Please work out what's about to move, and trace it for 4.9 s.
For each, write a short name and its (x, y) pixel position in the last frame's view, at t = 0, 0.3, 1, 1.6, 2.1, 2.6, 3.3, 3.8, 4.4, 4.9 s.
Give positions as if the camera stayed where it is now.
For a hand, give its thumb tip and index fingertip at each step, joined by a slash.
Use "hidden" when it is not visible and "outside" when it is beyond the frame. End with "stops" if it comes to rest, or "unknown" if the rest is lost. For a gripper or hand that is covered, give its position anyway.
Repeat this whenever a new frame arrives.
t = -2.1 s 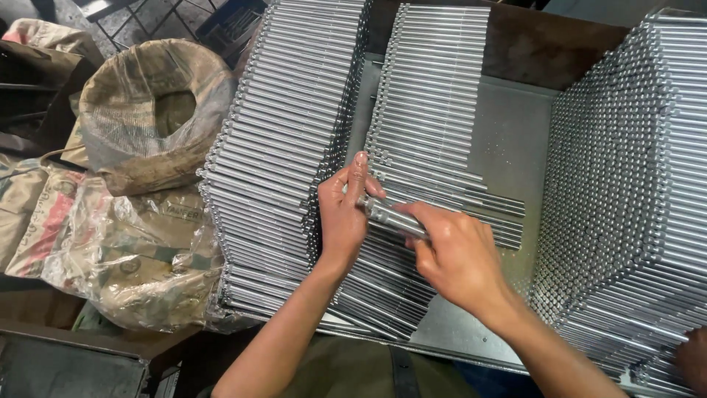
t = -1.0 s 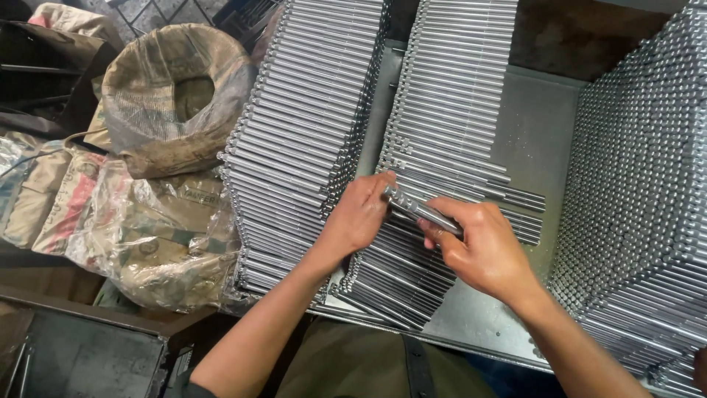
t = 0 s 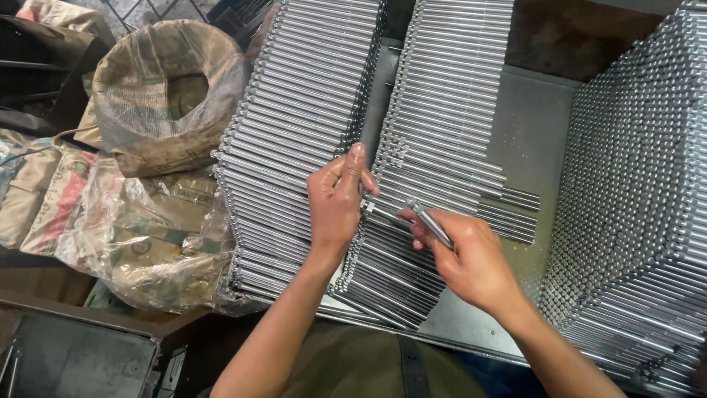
small steel ring gauge: (363, 203) (372, 197) (382, 202) (383, 150) (384, 109) (402, 14) outside outside (414, 14) (436, 54)
bunch of steel rods: (429, 226) (419, 225) (424, 220) (424, 184) (452, 104) (469, 3) outside (466, 1) outside hidden
left hand: (359, 142)/(375, 188) (363, 147)/(384, 188) (377, 147)/(398, 187) (333, 137)/(373, 173) (411, 100)/(393, 63) (427, 14)/outside (431, 2)/outside outside (429, 21)/outside (473, 52)/(471, 31)
right hand: (418, 228)/(402, 223) (433, 237)/(409, 208) (412, 237)/(414, 201) (428, 196)/(416, 179) (451, 131)/(439, 107) (469, 23)/(460, 8) (476, 16)/outside (475, 22)/outside (483, 27)/outside (497, 204)/(506, 168)

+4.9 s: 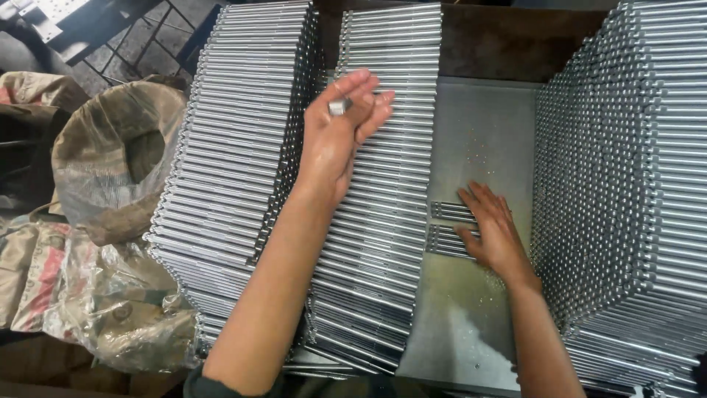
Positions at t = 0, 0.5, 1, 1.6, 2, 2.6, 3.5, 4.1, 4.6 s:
small steel ring gauge: (339, 106) (318, 235) (309, 276) (310, 279) (297, 274) (284, 282) (256, 286) (293, 274) (289, 287)
bunch of steel rods: (458, 229) (464, 230) (463, 224) (474, 190) (472, 196) (470, 197) (505, 198) (513, 238) (501, 255)
left hand: (374, 100)/(372, 76) (352, 228)/(355, 205) (341, 266)/(344, 243) (339, 268)/(346, 248) (329, 263)/(338, 247) (316, 268)/(324, 255) (289, 271)/(296, 255) (326, 265)/(339, 254) (321, 277)/(337, 265)
right hand: (457, 228)/(460, 189) (468, 280)/(462, 212) (455, 256)/(473, 205) (447, 218)/(505, 188) (456, 213)/(496, 207) (456, 212)/(496, 201) (493, 205)/(489, 212) (485, 228)/(489, 227) (478, 255)/(482, 257)

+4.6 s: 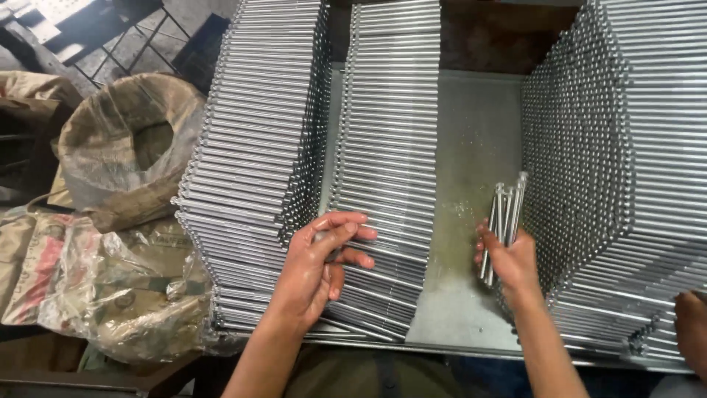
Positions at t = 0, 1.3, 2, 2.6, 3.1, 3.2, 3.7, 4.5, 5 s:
small steel ring gauge: (321, 238) (343, 237) (352, 209) (374, 179) (352, 166) (354, 153) (355, 154) (356, 155) (365, 178)
bunch of steel rods: (503, 227) (600, 289) (487, 287) (457, 219) (430, 172) (405, 176) (417, 156) (433, 166) (442, 196)
single steel rod: hidden hidden hidden (422, 227) (404, 196) (389, 185) (402, 183) (408, 195) (418, 229)
left hand: (353, 226)/(364, 219) (339, 218)/(357, 222) (339, 182)/(367, 204) (371, 141)/(389, 172) (344, 120)/(369, 156) (347, 123)/(367, 157) (341, 114)/(367, 148) (350, 130)/(369, 159) (358, 156)/(381, 179)
right hand: (482, 227)/(485, 231) (542, 262)/(558, 264) (466, 280)/(466, 277) (423, 249)/(418, 222) (401, 200)/(400, 196) (402, 205)/(407, 205) (398, 185)/(396, 178) (393, 194)/(397, 192) (399, 227)/(402, 217)

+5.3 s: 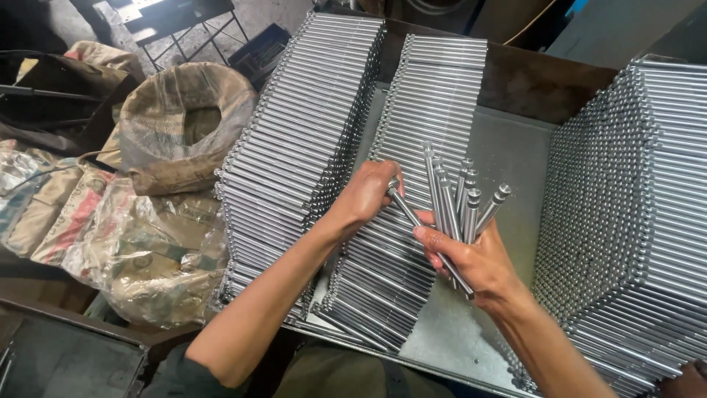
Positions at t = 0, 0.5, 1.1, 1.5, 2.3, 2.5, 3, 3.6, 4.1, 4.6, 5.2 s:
small steel ring gauge: (393, 185) (400, 187) (415, 158) (450, 162) (485, 362) (468, 363) (477, 383) (454, 376) (456, 370) (477, 369) (461, 375)
bunch of steel rods: (458, 212) (468, 217) (492, 213) (527, 233) outside outside outside outside outside outside outside
single steel rod: (432, 241) (436, 243) (444, 228) (470, 238) outside outside outside outside outside outside outside
left hand: (395, 168)/(404, 195) (405, 170)/(415, 194) (420, 119)/(435, 167) (449, 125)/(463, 175) (473, 219)/(455, 233) (479, 255)/(459, 268) (478, 351)/(464, 354) (449, 358)/(437, 374) (456, 353)/(442, 372) (442, 330)/(432, 360) (443, 334)/(429, 363)
right hand: (414, 234)/(417, 225) (423, 234)/(422, 224) (440, 225)/(429, 227) (468, 236)/(461, 216) outside outside outside outside outside outside outside

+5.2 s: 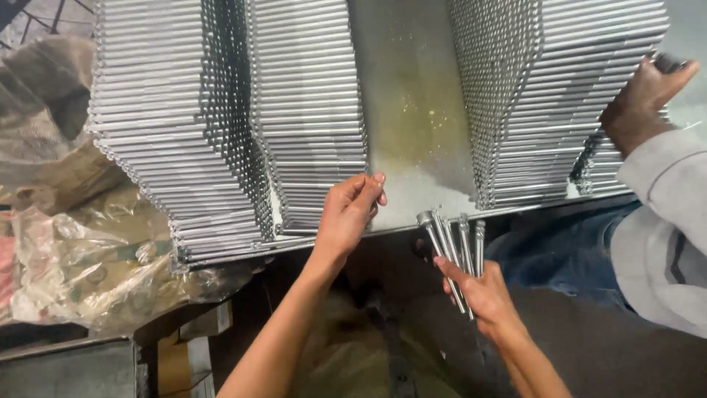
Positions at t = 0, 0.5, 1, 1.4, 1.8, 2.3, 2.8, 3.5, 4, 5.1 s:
small steel ring gauge: (425, 218) (434, 218) (444, 212) (439, 210) (451, 205) (403, 192) (355, 130) (328, 150) (259, 167) (288, 141)
bunch of steel rods: (463, 254) (473, 256) (481, 252) (482, 250) (485, 252) (471, 225) (435, 180) (458, 169) outside outside
single steel rod: (445, 265) (454, 267) (460, 265) (460, 265) (465, 259) (447, 254) (400, 202) (356, 213) (295, 224) (314, 191)
left hand: (381, 176)/(379, 208) (385, 172)/(384, 205) (398, 171)/(393, 201) (408, 181)/(403, 208) (414, 186)/(407, 214) (411, 156)/(417, 203) (342, 80)/(368, 135) (319, 92)/(339, 160) (243, 120)/(275, 175) (275, 96)/(302, 153)
right hand: (436, 260)/(442, 272) (448, 263)/(452, 275) (454, 259)/(460, 286) (453, 252)/(456, 273) (460, 255)/(466, 289) (441, 241)/(434, 249) (389, 201)/(402, 234) (430, 166)/(434, 181) outside outside

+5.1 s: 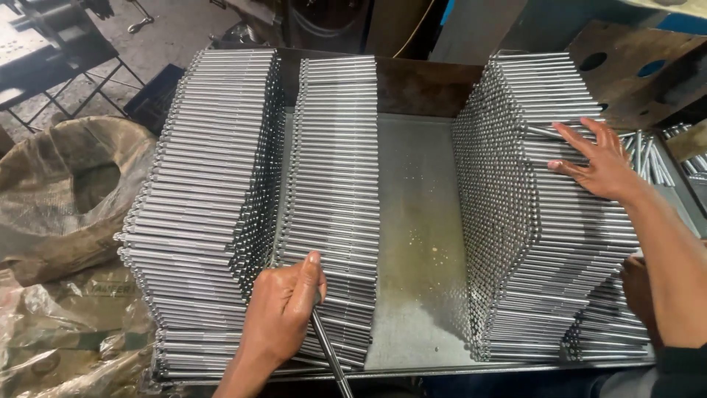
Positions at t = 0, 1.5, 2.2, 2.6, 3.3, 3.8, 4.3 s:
small steel ring gauge: (316, 297) (426, 356) (432, 368) (425, 360) (347, 322) (357, 251) (394, 271)
single steel rod: (333, 356) outside outside outside (360, 352) (368, 284) (401, 305)
left hand: (314, 257)/(325, 306) (387, 348)/(374, 347) (388, 357)/(376, 360) (404, 360)/(396, 349) (351, 278)/(349, 326) (358, 210)/(369, 259) (390, 233)/(404, 284)
right hand: (554, 164)/(553, 126) outside outside outside (366, 358)/(352, 326) (381, 300)/(367, 279) (404, 320)/(394, 296)

